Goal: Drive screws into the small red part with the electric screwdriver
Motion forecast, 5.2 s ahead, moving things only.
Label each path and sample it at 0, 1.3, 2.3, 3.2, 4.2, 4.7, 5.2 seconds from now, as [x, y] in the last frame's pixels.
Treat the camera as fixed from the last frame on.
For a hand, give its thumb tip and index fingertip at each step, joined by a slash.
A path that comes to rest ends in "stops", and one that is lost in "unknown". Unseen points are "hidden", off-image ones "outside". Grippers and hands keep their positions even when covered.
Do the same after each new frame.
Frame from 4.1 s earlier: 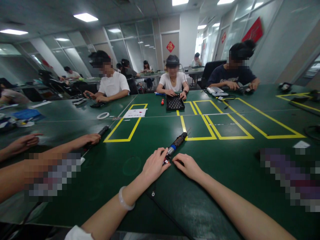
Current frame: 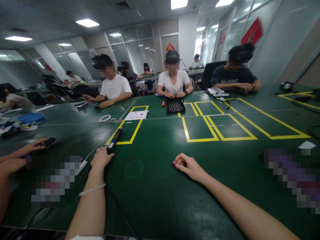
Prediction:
black and blue electric screwdriver: [113, 143] [175, 150] [180, 153] [181, 154] [152, 143] [116, 142] [113, 143]
left hand: [112, 153]/[108, 149] [169, 167]/[171, 152] [171, 171]/[175, 156] [172, 175]/[175, 156] [149, 156]/[147, 145] [114, 152]/[109, 147] [112, 153]/[108, 153]
right hand: [176, 165]/[176, 164] [176, 168]/[175, 167] [179, 169]/[178, 169] [175, 172]/[174, 172] [177, 167]/[175, 169] stops

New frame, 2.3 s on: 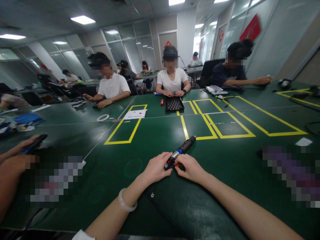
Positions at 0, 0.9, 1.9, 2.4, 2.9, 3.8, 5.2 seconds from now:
black and blue electric screwdriver: [178, 152] [179, 153] [151, 143] [114, 141] stops
left hand: [170, 170]/[174, 154] [171, 173]/[174, 155] [147, 155]/[145, 145] [113, 151]/[108, 147] [110, 153]/[106, 153] [172, 162]/[177, 151] [174, 162]/[175, 163]
right hand: [178, 168]/[177, 167] [174, 170]/[173, 170] [176, 166]/[174, 168] [175, 168]/[174, 170] [175, 167]/[174, 170] [175, 165]/[173, 161] [176, 161]/[176, 162]

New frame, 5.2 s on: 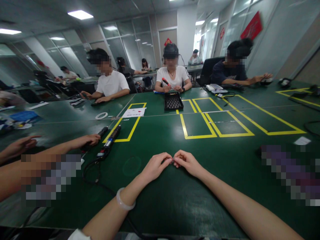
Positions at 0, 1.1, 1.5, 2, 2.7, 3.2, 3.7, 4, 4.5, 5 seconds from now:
black and blue electric screwdriver: [110, 141] [110, 140] [119, 140] [160, 143] [174, 148] [172, 147] [131, 139] [113, 141] stops
small red part: [173, 161] [172, 160] [171, 161] [172, 159] [169, 164] [166, 161] hidden hidden hidden [151, 151]
left hand: [172, 160]/[174, 162] [111, 152]/[105, 148] [124, 150]/[117, 146] [160, 158]/[157, 145] [171, 170]/[173, 152] [168, 163]/[168, 149] [130, 149]/[126, 142] [112, 151]/[108, 145] [111, 150]/[108, 152] [150, 151]/[153, 149]
right hand: [174, 159]/[175, 160] [173, 162]/[174, 160] [172, 162]/[173, 160] [173, 162]/[174, 160] [172, 167]/[174, 167] [175, 164]/[173, 164] [175, 164]/[174, 166] stops

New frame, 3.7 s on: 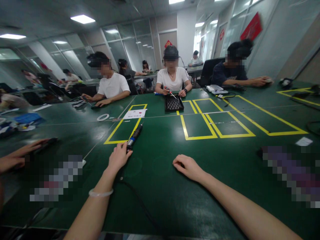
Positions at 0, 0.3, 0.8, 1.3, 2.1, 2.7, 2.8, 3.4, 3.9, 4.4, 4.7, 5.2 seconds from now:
black and blue electric screwdriver: [132, 140] [114, 142] [114, 142] [114, 142] [114, 142] [114, 142] [114, 142] [121, 142] [163, 144] [174, 149] stops
small red part: hidden hidden hidden [151, 152] [174, 162] [172, 160] [172, 161] [173, 161] [172, 161] [172, 163] [169, 164] [169, 162]
left hand: [131, 150]/[127, 143] [113, 152]/[109, 146] [112, 151]/[109, 153] [151, 152]/[154, 150] [173, 164]/[175, 161] [145, 149]/[142, 141] [129, 147]/[122, 139] [125, 152]/[119, 149] [162, 161]/[160, 147] [169, 168]/[171, 151] [170, 168]/[172, 152] [171, 165]/[172, 151]
right hand: [176, 165]/[175, 167] [175, 165]/[175, 167] [175, 165]/[175, 167] [175, 166]/[176, 167] [175, 159]/[177, 166] [174, 163]/[174, 161] [174, 163]/[174, 161] [174, 164]/[173, 160] [174, 164]/[174, 161] [173, 167]/[173, 165] stops

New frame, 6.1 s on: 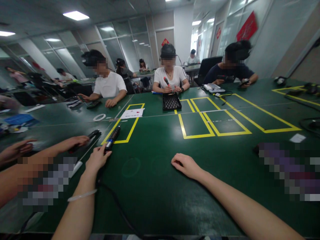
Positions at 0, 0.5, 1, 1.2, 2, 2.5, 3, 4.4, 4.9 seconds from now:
black and blue electric screwdriver: [110, 141] [108, 142] [108, 143] [108, 143] [108, 143] [108, 143] hidden [175, 148] [171, 148]
small red part: hidden hidden [150, 154] [165, 165] [171, 162] [170, 161] [170, 162] [166, 162] [164, 161]
left hand: [111, 150]/[106, 145] [108, 150]/[104, 152] [149, 149]/[153, 147] [167, 159]/[171, 152] [171, 164]/[171, 161] [144, 148]/[142, 140] unknown

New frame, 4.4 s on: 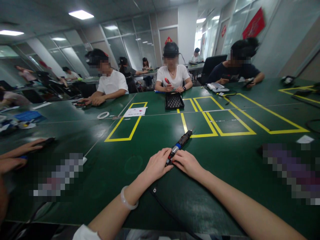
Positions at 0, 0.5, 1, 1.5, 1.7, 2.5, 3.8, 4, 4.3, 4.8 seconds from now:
black and blue electric screwdriver: [178, 146] [174, 146] [129, 140] [116, 140] [116, 140] [118, 140] [118, 140] [117, 141] [121, 141] [157, 142]
left hand: [172, 167]/[174, 151] [169, 161]/[169, 148] [128, 150]/[124, 143] [115, 152]/[111, 147] [114, 150]/[112, 151] [172, 164]/[176, 149] [130, 144]/[122, 135] [116, 151]/[110, 146] [127, 150]/[120, 148] [160, 156]/[156, 145]
right hand: [174, 163]/[172, 163] [175, 161]/[174, 163] [175, 163]/[175, 166] [175, 163]/[175, 166] [175, 163]/[175, 166] [174, 165]/[171, 162] [175, 158]/[176, 157] [175, 159]/[175, 158] stops

